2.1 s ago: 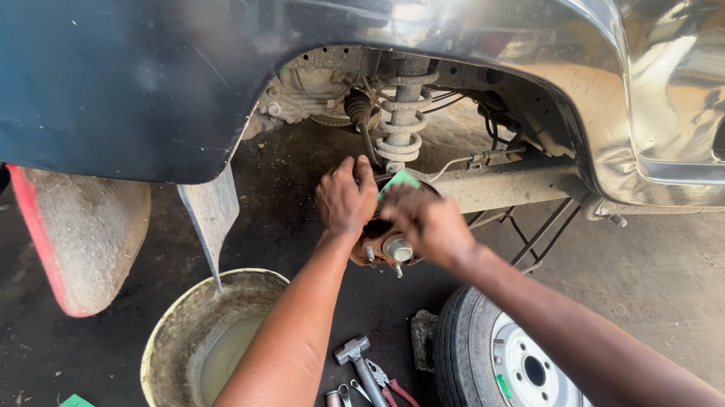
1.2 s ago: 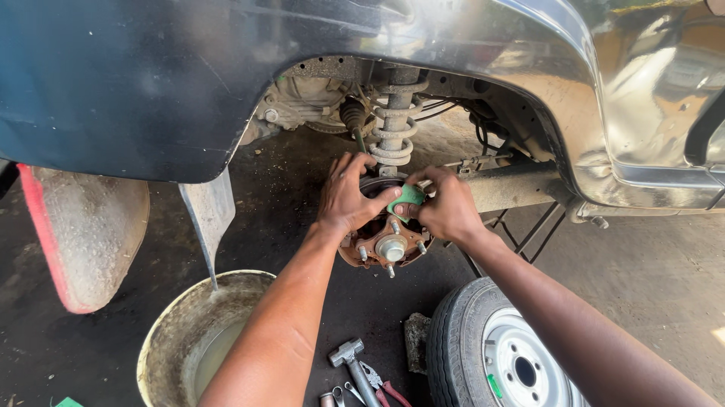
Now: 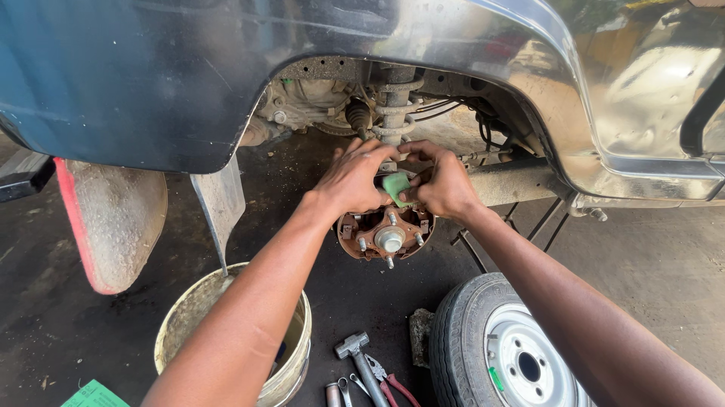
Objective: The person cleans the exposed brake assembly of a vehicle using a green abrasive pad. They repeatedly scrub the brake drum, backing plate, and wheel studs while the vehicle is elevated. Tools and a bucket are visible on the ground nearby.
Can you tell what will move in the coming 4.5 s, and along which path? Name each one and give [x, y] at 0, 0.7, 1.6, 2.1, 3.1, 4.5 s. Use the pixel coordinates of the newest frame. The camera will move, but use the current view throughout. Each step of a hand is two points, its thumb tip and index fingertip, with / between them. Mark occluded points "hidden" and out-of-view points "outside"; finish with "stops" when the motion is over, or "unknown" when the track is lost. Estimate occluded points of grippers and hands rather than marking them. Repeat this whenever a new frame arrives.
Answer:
small green abrasive pad: [397, 188] [427, 177] [402, 197] [392, 190] [392, 192] [386, 192]
left hand: [387, 208]/[396, 158] [386, 257]/[394, 239] [361, 225]/[377, 224] [384, 221]/[386, 159] [375, 161]/[364, 167] [376, 159]/[364, 165]
right hand: [401, 200]/[402, 153] [424, 178]/[424, 160] [401, 206]/[399, 193] [398, 205]/[395, 178] [394, 206]/[394, 175] [389, 200]/[395, 176]

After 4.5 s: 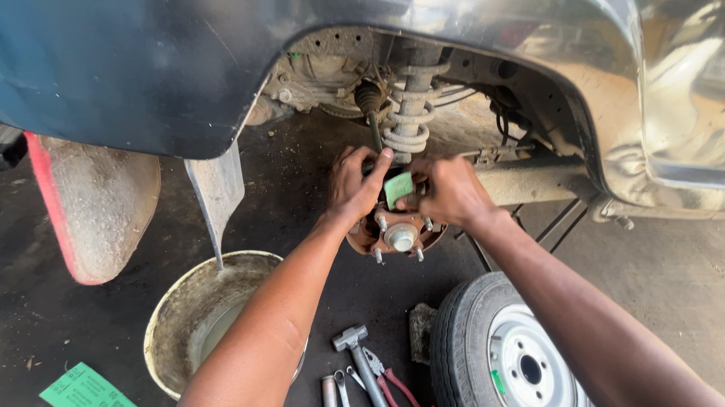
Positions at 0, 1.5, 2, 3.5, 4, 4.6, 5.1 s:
small green abrasive pad: [399, 189] [405, 174] [411, 189] [407, 186] [406, 179] [407, 186] [404, 187]
left hand: [390, 153]/[375, 158] [411, 206]/[399, 152] [403, 213]/[395, 153] [406, 213]/[386, 148] [405, 205]/[384, 144] [406, 215]/[389, 161] [409, 216]/[385, 164]
right hand: [403, 198]/[410, 172] [401, 179]/[413, 171] [404, 192]/[413, 180] [403, 195]/[413, 179] [404, 187]/[412, 176] [396, 198]/[408, 182] [395, 189]/[412, 173]

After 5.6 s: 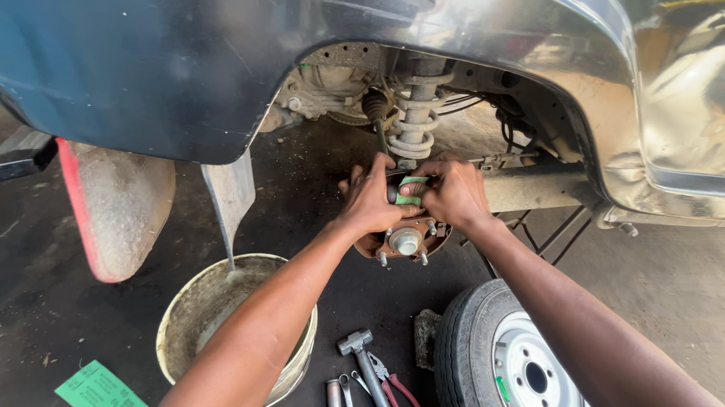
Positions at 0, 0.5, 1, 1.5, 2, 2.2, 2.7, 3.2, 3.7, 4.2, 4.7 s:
right hand: [408, 189]/[416, 177] [411, 184]/[419, 172] [412, 187]/[423, 185] [407, 184]/[422, 187] [407, 198]/[424, 193] [410, 187]/[425, 187] [405, 197]/[415, 185] [403, 195]/[414, 188] [406, 198]/[418, 189] [404, 185]/[418, 183] [410, 186]/[424, 185]

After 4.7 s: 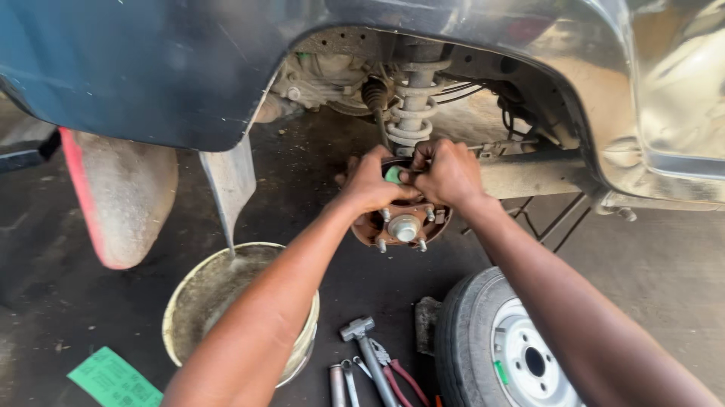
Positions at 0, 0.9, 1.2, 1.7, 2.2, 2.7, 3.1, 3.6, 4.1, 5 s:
small green abrasive pad: [395, 175] [394, 186] [405, 159] [448, 190] [434, 183] [429, 183] [434, 191] [438, 206] [434, 195] [430, 191]
left hand: [412, 197]/[390, 161] [412, 206]/[387, 166] [411, 196]/[388, 155] [395, 153]/[375, 157] stops
right hand: [406, 176]/[419, 175] [407, 183]/[415, 182] [418, 159]/[429, 165] [440, 196]/[462, 171] [451, 211]/[439, 184] [447, 200]/[437, 185] [452, 218]/[442, 206] [447, 213]/[443, 201] [449, 221]/[438, 204] [447, 219]/[439, 202]

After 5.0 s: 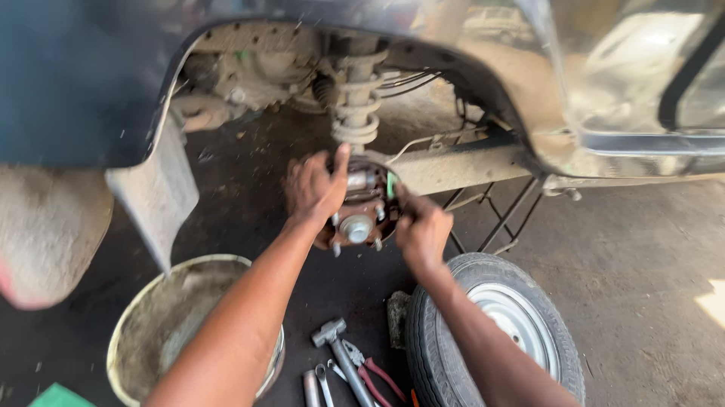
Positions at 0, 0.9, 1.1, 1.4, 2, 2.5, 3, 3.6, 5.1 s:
small green abrasive pad: [391, 185] [401, 207] [392, 186] [396, 188] [400, 212] [401, 193] [402, 219] hidden [394, 195]
right hand: [412, 212]/[402, 196] [409, 217]/[406, 207] [409, 211]/[404, 194] [413, 218]/[407, 195] [412, 229]/[406, 222] [416, 223]/[409, 202] [414, 237]/[403, 222] [397, 255]/[389, 249] [401, 194]/[407, 188]

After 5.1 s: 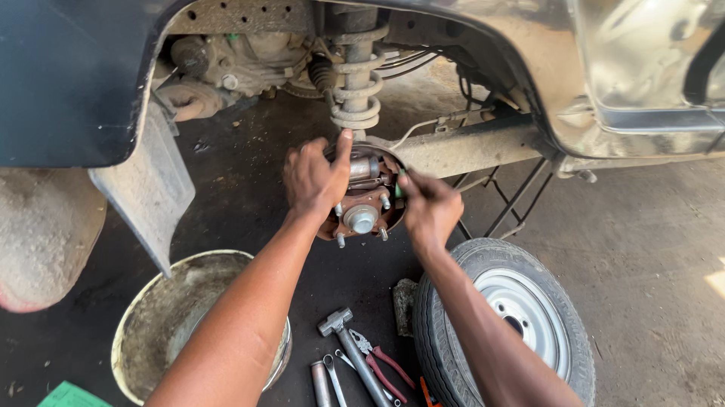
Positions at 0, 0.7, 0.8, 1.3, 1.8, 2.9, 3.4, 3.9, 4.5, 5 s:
small green abrasive pad: [400, 185] [399, 213] [402, 205] [399, 156] [399, 206] [406, 196] [401, 207] [407, 197] [382, 223] [389, 220]
right hand: [407, 184]/[413, 178] [405, 205]/[412, 204] [406, 192]/[415, 189] [391, 171]/[396, 154] [401, 201]/[409, 198] [414, 187]/[416, 183] [409, 199]/[411, 199] [414, 194]/[414, 194] [387, 220]/[387, 223] [395, 217]/[393, 219]

